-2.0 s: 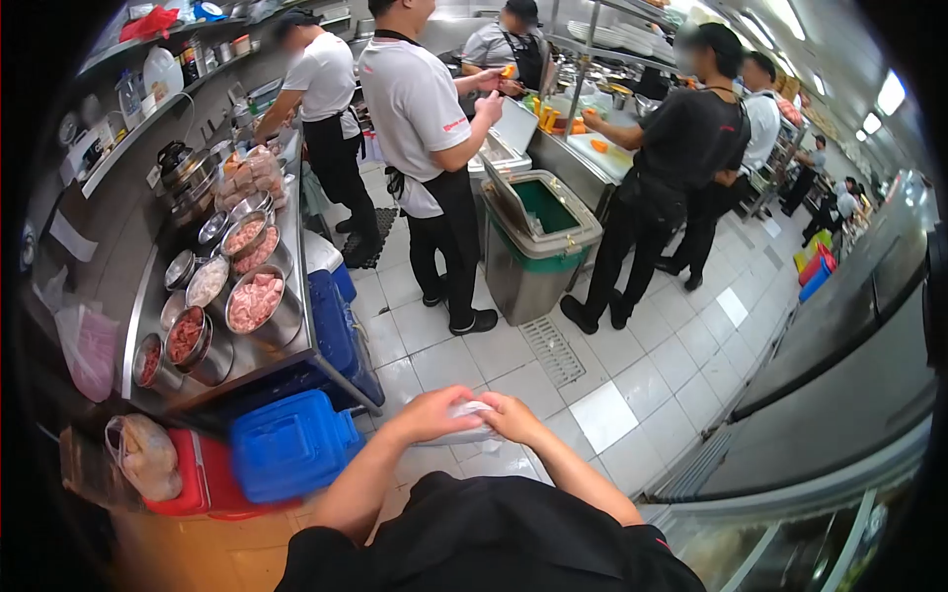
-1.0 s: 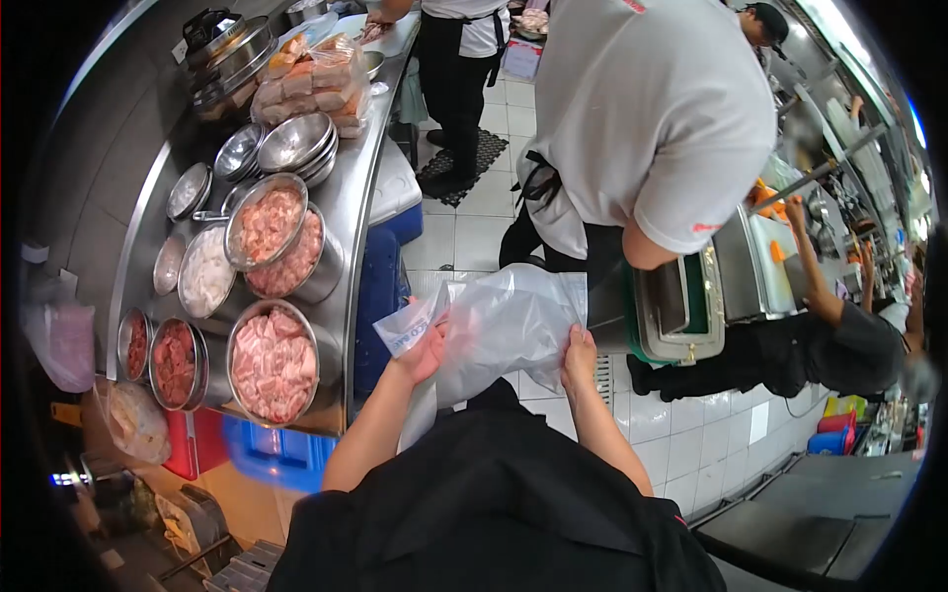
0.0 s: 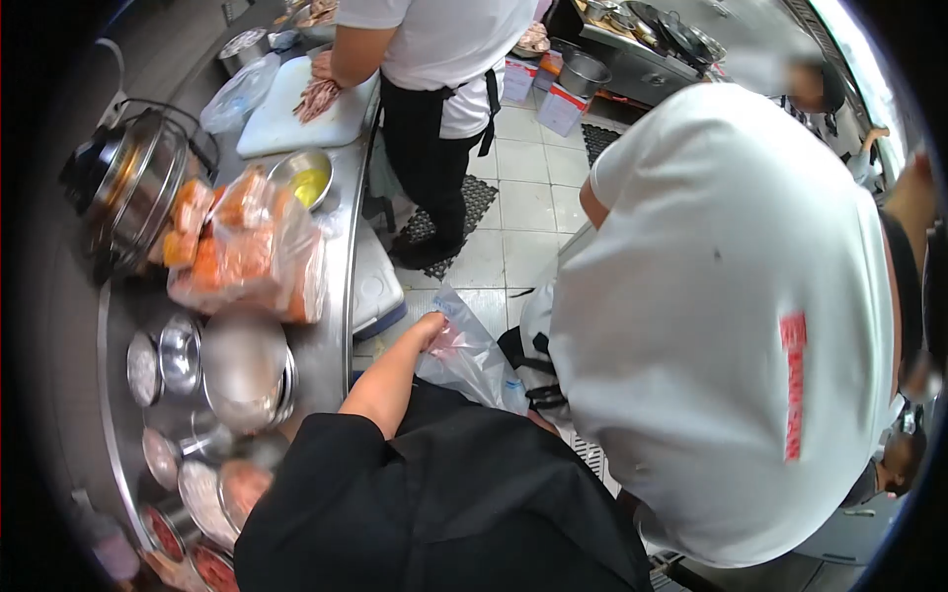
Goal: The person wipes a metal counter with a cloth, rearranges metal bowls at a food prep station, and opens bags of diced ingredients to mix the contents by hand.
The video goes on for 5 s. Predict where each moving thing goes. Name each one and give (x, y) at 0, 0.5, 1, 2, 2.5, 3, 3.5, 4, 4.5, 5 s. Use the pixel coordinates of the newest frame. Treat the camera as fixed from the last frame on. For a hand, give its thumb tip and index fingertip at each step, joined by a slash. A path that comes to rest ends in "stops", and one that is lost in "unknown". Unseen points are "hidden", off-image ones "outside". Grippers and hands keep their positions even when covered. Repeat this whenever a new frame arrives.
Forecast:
empty clear plastic bag: (471, 355) (476, 312) (504, 238) (629, 125) (603, 68) (568, 27) outside outside outside outside
left hand: (448, 318)/(458, 327) (459, 246)/(453, 273) (498, 187)/(500, 201) (602, 96)/(606, 105) (576, 54)/(576, 60) (550, 20)/(548, 21) outside outside outside outside
right hand: (519, 419)/(516, 416) (509, 368)/(510, 363) (534, 276)/(531, 280) (666, 145)/(661, 146) (634, 71)/(631, 71) (585, 29)/(587, 30) outside outside outside outside

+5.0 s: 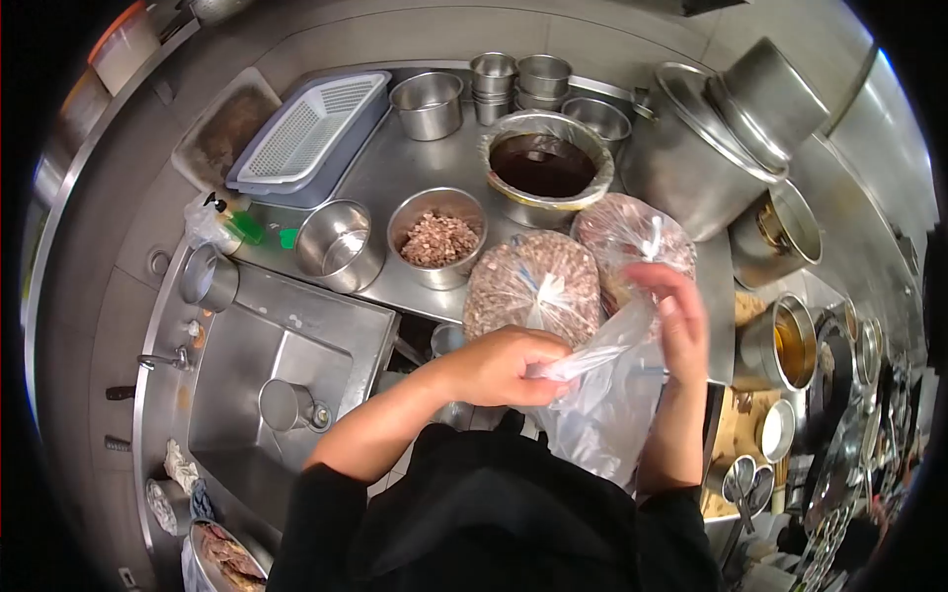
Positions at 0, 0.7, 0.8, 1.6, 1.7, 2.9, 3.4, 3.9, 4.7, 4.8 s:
empty clear plastic bag: (604, 392) (534, 233) (550, 208) (561, 174) (566, 171) (553, 113) (550, 107) (546, 151) (545, 141) (544, 141)
left hand: (554, 386)/(559, 374) (431, 149)/(439, 159) (468, 142)/(470, 148) (500, 112)/(491, 119) (497, 113)/(489, 120) (469, 125)/(473, 120) (479, 130)/(477, 130) (471, 179)/(471, 176) (481, 136)/(480, 143) (481, 135)/(479, 142)
right hand: (662, 293)/(641, 293) (643, 206)/(645, 207) (636, 190)/(639, 190) (603, 165)/(600, 170) (603, 165)/(600, 169) (620, 160)/(627, 159) (608, 144)/(609, 129) (586, 212)/(586, 205) (547, 195)/(572, 195) (548, 194)/(573, 197)

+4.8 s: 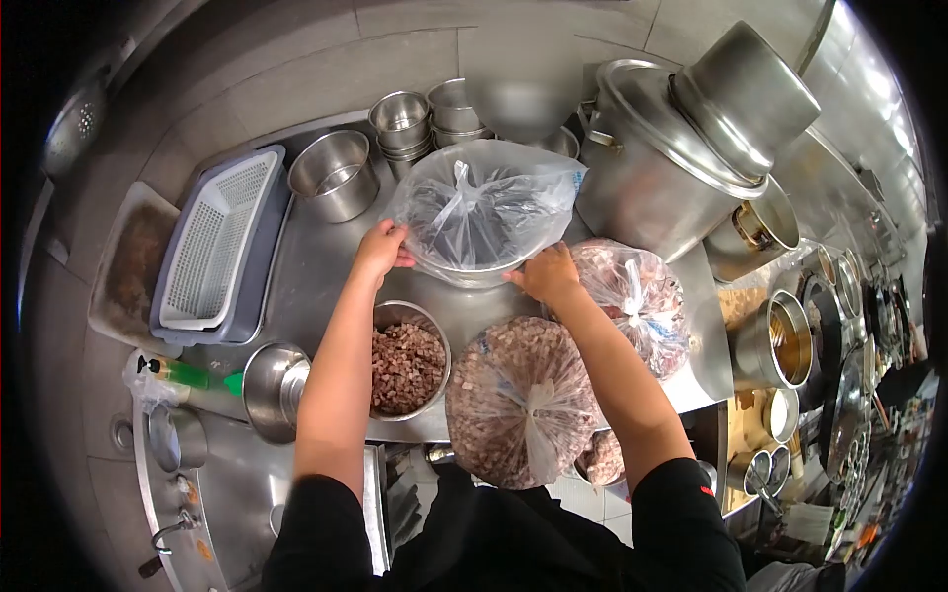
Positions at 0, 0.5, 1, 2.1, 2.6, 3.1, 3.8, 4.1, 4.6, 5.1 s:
empty clear plastic bag: (484, 203) (497, 298) stops
large lined bowl of dark sauce: (480, 219) (503, 305) stops
left hand: (406, 219)/(405, 223) (309, 252)/(309, 239) (282, 449)/(263, 432) (263, 388)/(249, 370) (367, 491)/(361, 482) (405, 508)/(380, 502) stops
right hand: (505, 272)/(532, 260) (554, 318)/(553, 305) (531, 400)/(529, 392) (660, 454)/(658, 449) (623, 477)/(628, 465) (627, 447)/(623, 430) (609, 478)/(616, 455) (609, 475)/(616, 452) (612, 486)/(612, 466) (604, 482)/(609, 462)

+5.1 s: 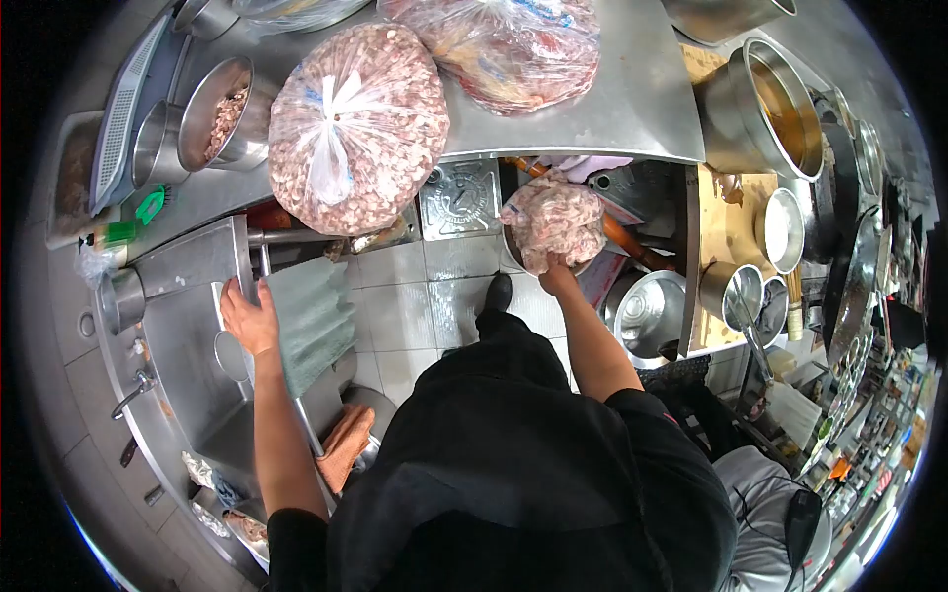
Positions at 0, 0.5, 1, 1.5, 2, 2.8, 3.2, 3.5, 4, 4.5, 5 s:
steel pot with diced meat: (225, 115) (225, 115) (225, 115) (225, 115) (225, 115) (225, 115) (225, 115) (225, 115) (216, 118) (204, 93) (195, 95)
left hand: (261, 278)/(234, 275) (257, 280)/(232, 276) (256, 281)/(231, 276) (257, 275)/(231, 269) (256, 274)/(230, 268) (256, 274)/(231, 270) (251, 278)/(227, 274) (244, 284)/(224, 277) (207, 182)/(187, 162) (197, 119)/(188, 116) (254, 179)/(308, 168)
right hand: (543, 272)/(551, 247) (546, 282)/(552, 250) (545, 279)/(551, 249) (546, 238)/(553, 205) (547, 240)/(550, 207) (551, 304)/(561, 283) (540, 275)/(547, 250) (526, 261)/(530, 251) (320, 109)/(352, 71) (308, 108)/(348, 86) (312, 81)/(331, 95)

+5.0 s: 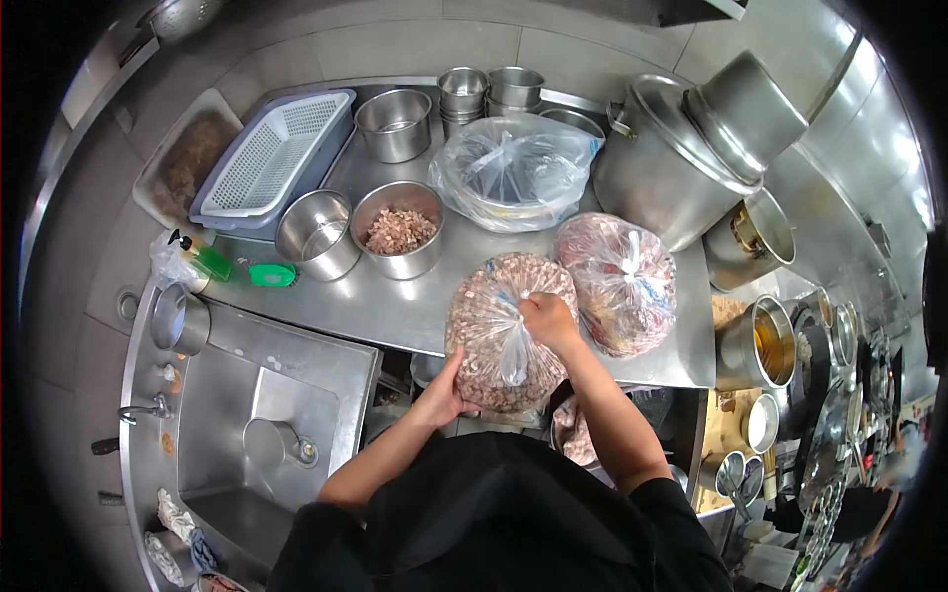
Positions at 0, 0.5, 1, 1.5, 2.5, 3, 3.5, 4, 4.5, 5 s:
bag of diced meat: (511, 332) (484, 294) (483, 294) (491, 293) stops
left hand: (456, 345)/(482, 351) (427, 288)/(415, 272) (501, 262)/(491, 268) (463, 216)/(470, 233) (451, 306)/(431, 299) (439, 312)/(417, 315) (482, 322)/(455, 255) (483, 325)/(466, 255) (486, 288)/(457, 249) (490, 248)/(483, 253)
right hand: (522, 297)/(524, 310) (496, 258)/(503, 273) (520, 252)/(517, 268) (502, 283)/(512, 280) (607, 270)/(608, 260) (535, 278)/(539, 276) (490, 250)/(510, 242) (480, 243)/(495, 226) (495, 262)/(499, 237) (495, 287)/(519, 265)

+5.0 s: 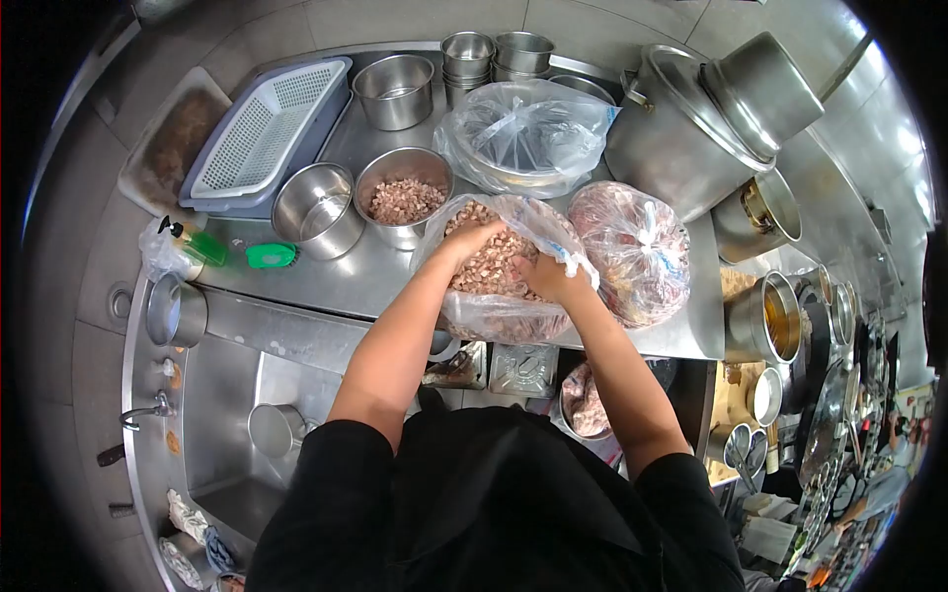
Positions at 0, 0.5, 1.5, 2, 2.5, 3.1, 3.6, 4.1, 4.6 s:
left hand: (506, 218)/(496, 222) (512, 246)/(499, 202) (508, 225)/(499, 203) (510, 248)/(472, 207) (510, 295)/(492, 223) (505, 304)/(489, 232) (510, 297)/(491, 226) (510, 286)/(491, 232) (513, 283)/(484, 244)
right hand: (515, 259)/(538, 236) (514, 258)/(525, 203) (500, 242)/(520, 199) (498, 233)/(533, 223) (499, 228)/(514, 226) (501, 269)/(499, 242) (502, 265)/(497, 230) (495, 258)/(514, 226) (493, 228)/(518, 206)

